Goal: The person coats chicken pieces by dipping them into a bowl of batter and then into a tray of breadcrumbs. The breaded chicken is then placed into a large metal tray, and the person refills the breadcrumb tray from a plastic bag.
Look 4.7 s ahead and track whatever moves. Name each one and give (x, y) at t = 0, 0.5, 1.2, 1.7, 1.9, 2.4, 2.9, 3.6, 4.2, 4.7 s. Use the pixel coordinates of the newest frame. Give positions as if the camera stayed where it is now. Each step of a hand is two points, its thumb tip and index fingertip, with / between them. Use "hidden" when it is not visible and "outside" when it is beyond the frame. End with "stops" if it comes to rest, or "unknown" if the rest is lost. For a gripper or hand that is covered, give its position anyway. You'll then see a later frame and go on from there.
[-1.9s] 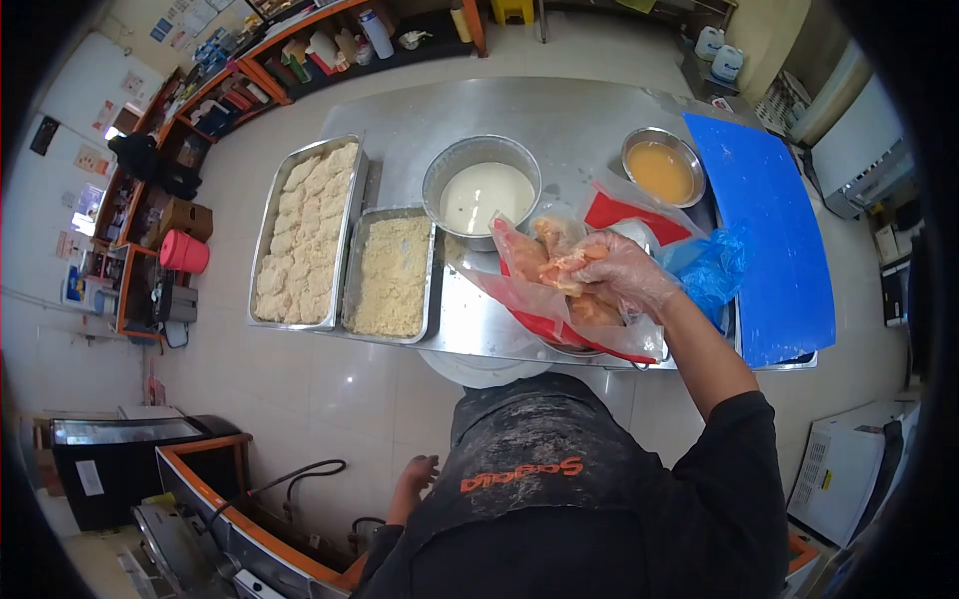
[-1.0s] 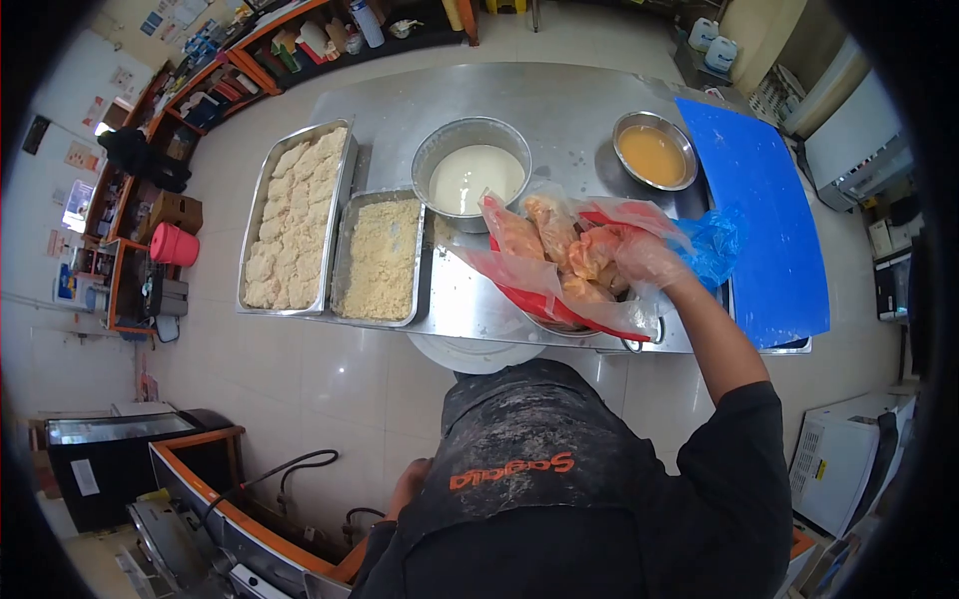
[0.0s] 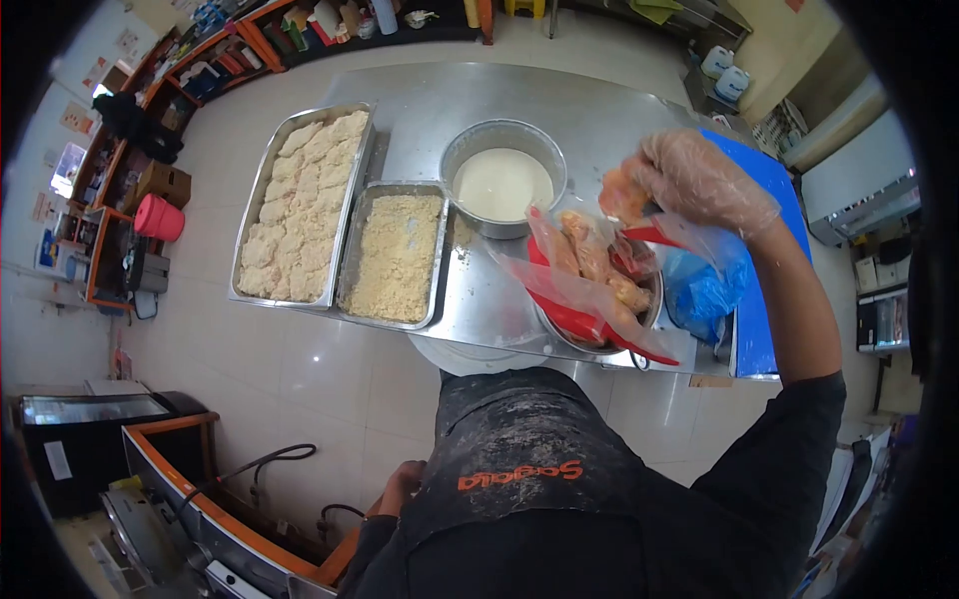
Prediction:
chicken piece: (623, 195) (494, 183) (495, 187) (485, 139) (486, 156) (422, 171) (383, 275) stops
blue plastic bag: (704, 292) hidden hidden hidden hidden hidden hidden (725, 283) (777, 278) (673, 473)
left hand: (427, 468)/(428, 471) (383, 450)/(389, 454) (355, 424)/(361, 428) (345, 426)/(349, 432) (341, 408)/(346, 413) (344, 429)/(348, 435) (348, 411)/(352, 414) (393, 445)/(394, 438) (447, 402)/(442, 405) (611, 310)/(552, 28)
right hand: (641, 171)/(650, 176) (512, 171)/(521, 173) (490, 186)/(506, 185) (482, 127)/(499, 127) (481, 142)/(500, 139) (409, 172)/(431, 170) (389, 219)/(392, 212) (711, 311)/(741, 305) (803, 289)/(810, 279) unknown

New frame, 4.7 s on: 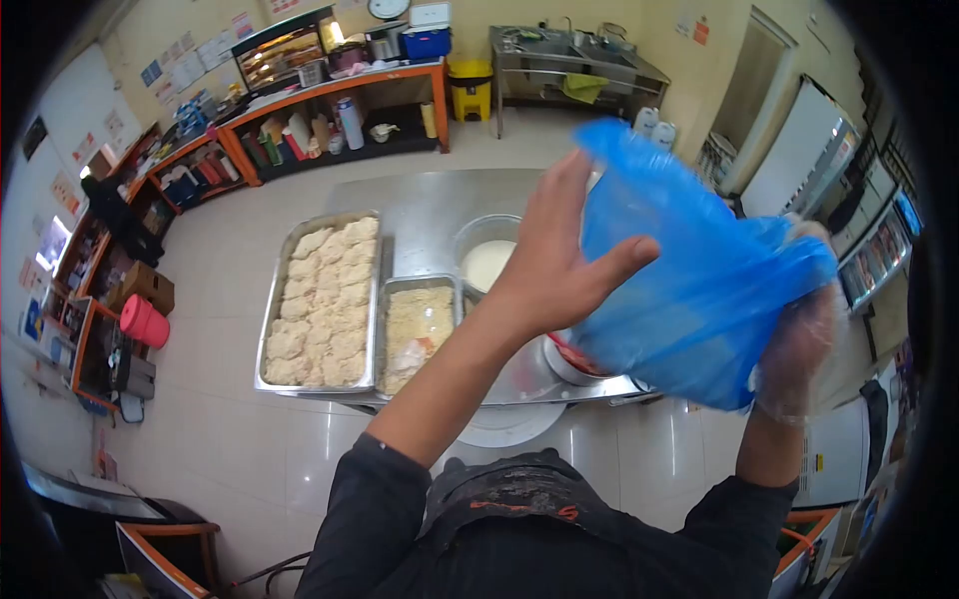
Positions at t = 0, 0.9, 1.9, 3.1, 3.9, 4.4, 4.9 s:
blue plastic bag: (686, 282) (434, 399) (414, 352) (410, 339) (439, 353) (432, 359) (722, 433)
left hand: (637, 250)/(598, 154) (383, 407)/(390, 358) (394, 375)/(417, 383) (391, 353)/(420, 377) (405, 378)/(473, 416) (445, 420)/(459, 422) (708, 435)/(707, 428)
right hand: (819, 253)/(789, 230) (417, 362)/(422, 346) (402, 276)/(413, 287) (409, 266)/(417, 280) (437, 287)/(434, 286) (404, 272)/(404, 276) (720, 447)/(735, 418)

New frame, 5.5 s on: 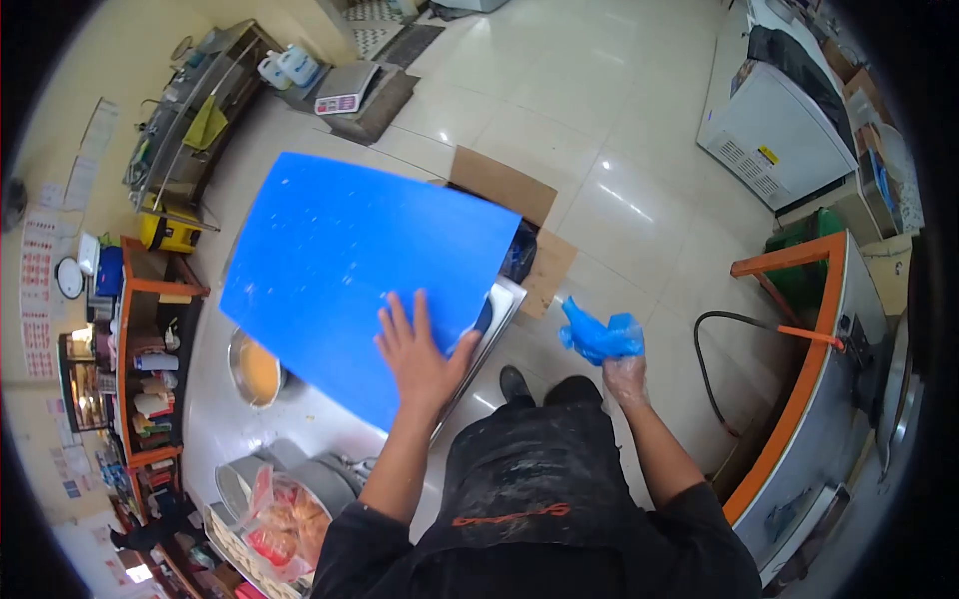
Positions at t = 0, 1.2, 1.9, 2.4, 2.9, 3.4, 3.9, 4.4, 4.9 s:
left hand: (466, 335)/(418, 300) (602, 545)/(604, 552) (507, 595)/(518, 591) outside outside outside outside outside outside
right hand: (608, 345)/(618, 326) (528, 129)/(521, 120) outside/(300, 592) (294, 587)/(273, 569) (275, 568)/(258, 552) (278, 567)/(263, 552) (297, 591)/(284, 580) (283, 564)/(281, 559) (259, 543)/(256, 537)

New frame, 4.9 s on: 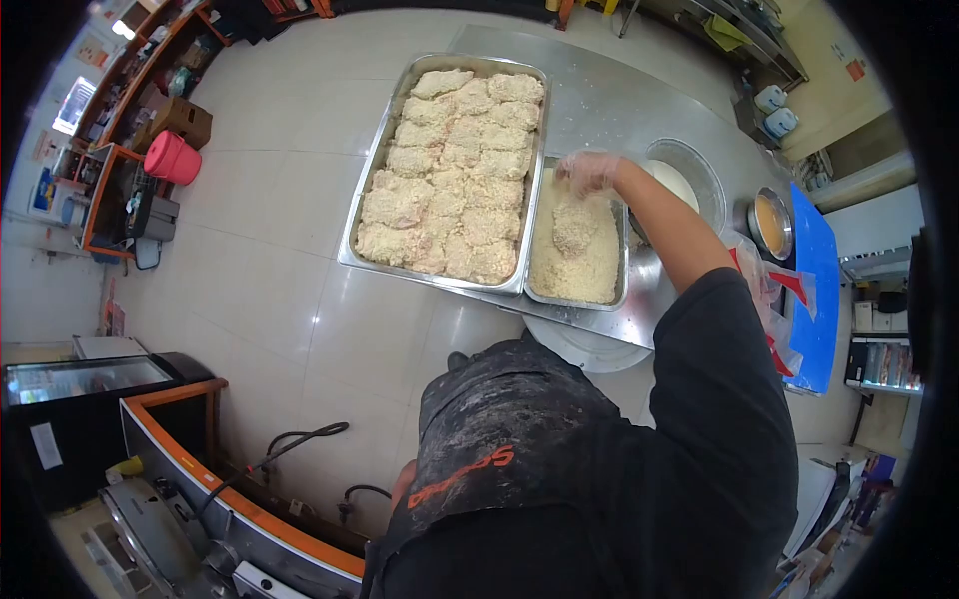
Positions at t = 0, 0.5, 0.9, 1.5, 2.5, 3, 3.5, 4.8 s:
chicken piece: (572, 229) (572, 229) (572, 229) hidden hidden hidden (584, 204) (445, 179)
left hand: (422, 459)/(420, 465) (419, 441)/(416, 448) (424, 426)/(422, 432) (438, 460)/(436, 465) (449, 450)/(446, 453) (451, 455)/(447, 452) (439, 469)/(433, 461) (395, 472)/(399, 488)
right hand: (580, 196)/(562, 181) (569, 274)/(604, 240) (583, 232)/(599, 211) (561, 223)/(577, 191) (555, 210)/(580, 177) (582, 217)/(573, 183) (597, 209)/(595, 195) (417, 173)/(437, 163)

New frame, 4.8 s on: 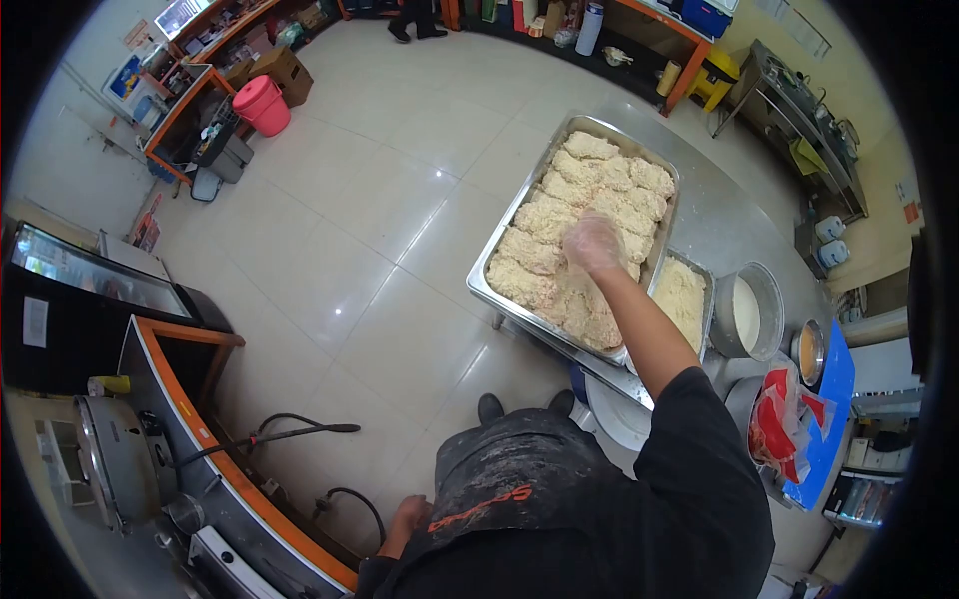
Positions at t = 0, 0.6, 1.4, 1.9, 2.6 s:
chicken piece: (575, 240) (532, 217) (544, 234) (544, 234) hidden
left hand: (424, 494)/(425, 511) (419, 480)/(418, 484) (428, 453)/(423, 460) (421, 500)/(417, 499) (281, 309)/(274, 311)
right hand: (567, 228)/(583, 225) (527, 228)/(548, 212) (778, 398)/(763, 385) (526, 334)/(516, 319) (364, 172)/(371, 177)

